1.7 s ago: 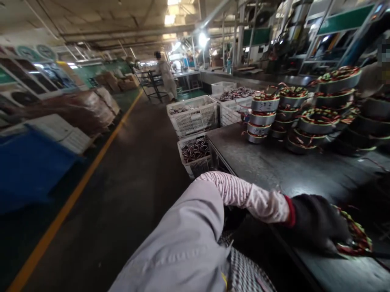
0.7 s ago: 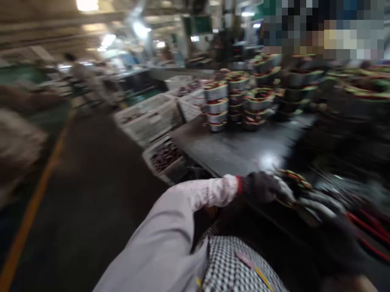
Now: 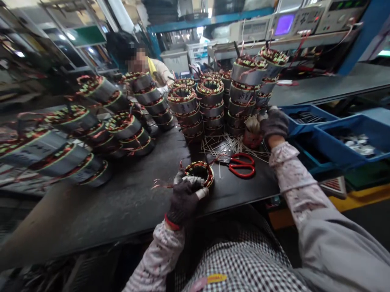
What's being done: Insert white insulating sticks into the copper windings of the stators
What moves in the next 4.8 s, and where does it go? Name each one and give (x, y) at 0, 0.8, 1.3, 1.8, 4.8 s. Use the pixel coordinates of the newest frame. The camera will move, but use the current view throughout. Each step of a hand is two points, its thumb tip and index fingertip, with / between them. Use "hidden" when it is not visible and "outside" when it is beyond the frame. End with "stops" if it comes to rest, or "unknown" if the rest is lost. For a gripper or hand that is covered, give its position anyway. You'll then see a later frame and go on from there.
white insulating stick: hidden (214, 198) (208, 190) (208, 186) hidden
right hand: (257, 114)/(265, 116) (229, 215)/(220, 207) (207, 193)/(211, 192) (208, 191)/(209, 189) (208, 189)/(209, 187)

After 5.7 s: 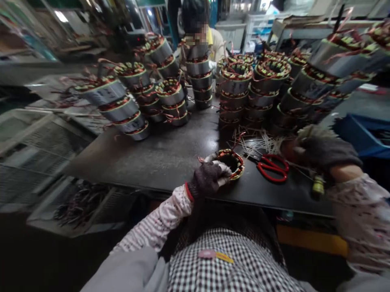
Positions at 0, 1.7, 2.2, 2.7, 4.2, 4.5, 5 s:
copper-wound stator: (229, 164) (229, 163) (235, 170) (233, 170) (233, 173) (233, 170) (232, 169)
white insulating stick: hidden hidden hidden (249, 196) (254, 162) (237, 156) (237, 160)
left hand: (228, 177)/(230, 177) (233, 176)/(233, 176) (238, 189)/(241, 188) (230, 182)/(234, 176) (235, 179)/(233, 180) (235, 181)/(234, 183) (236, 184)/(240, 182)

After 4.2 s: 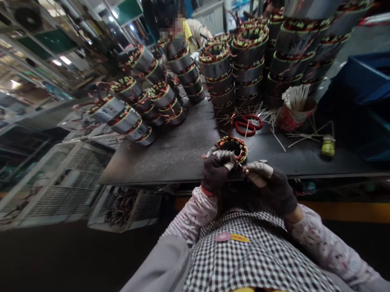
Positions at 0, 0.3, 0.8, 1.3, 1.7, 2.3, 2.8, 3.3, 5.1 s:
copper-wound stator: (232, 151) (231, 148) (230, 148) (223, 146) (231, 147) (235, 147) (234, 147) stops
white insulating stick: (246, 135) (230, 133) (227, 135) (232, 140) (235, 143) (246, 127) (238, 121) (232, 121) (231, 121)
white insulating stick: hidden hidden hidden hidden hidden hidden (240, 169) (247, 172) (240, 131)
left hand: (235, 156)/(233, 158) (235, 158)/(234, 160) (237, 160)/(239, 158) (238, 163)/(238, 162) (238, 156)/(237, 157) (230, 157)/(234, 155) (229, 154)/(233, 141) (231, 158)/(232, 150) (232, 157)/(235, 146)
right hand: (245, 170)/(242, 167) (238, 162)/(237, 161) (237, 160)/(233, 160) (232, 136)/(225, 138) (289, 106)/(298, 102) unknown

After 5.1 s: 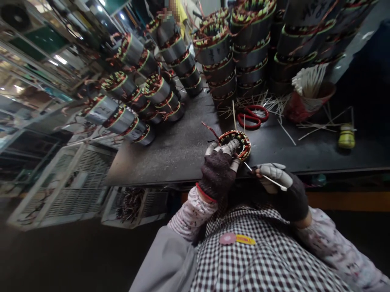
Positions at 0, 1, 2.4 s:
copper-wound stator: (235, 145) (236, 144) (228, 141)
yellow-handled awl: (347, 135) (347, 135) (289, 174)
white insulating stick: (234, 115) (235, 114) (227, 110)
white insulating stick: (244, 126) (247, 122) (240, 118)
white insulating stick: (268, 178) hidden (256, 137)

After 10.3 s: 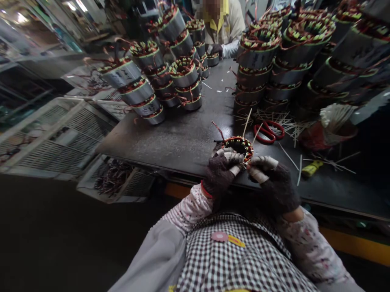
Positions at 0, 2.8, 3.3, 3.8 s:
red-handled scissors: (268, 131) (290, 166) hidden hidden
white insulating stick: (247, 123) (252, 131) (252, 131) hidden
white insulating stick: (245, 165) (245, 158) stops
left hand: (242, 163)/(243, 161) (236, 172)/(231, 157) (234, 172)/(231, 160) (234, 174)/(229, 157)
right hand: (246, 166)/(247, 166) (276, 165)/(286, 157) unknown

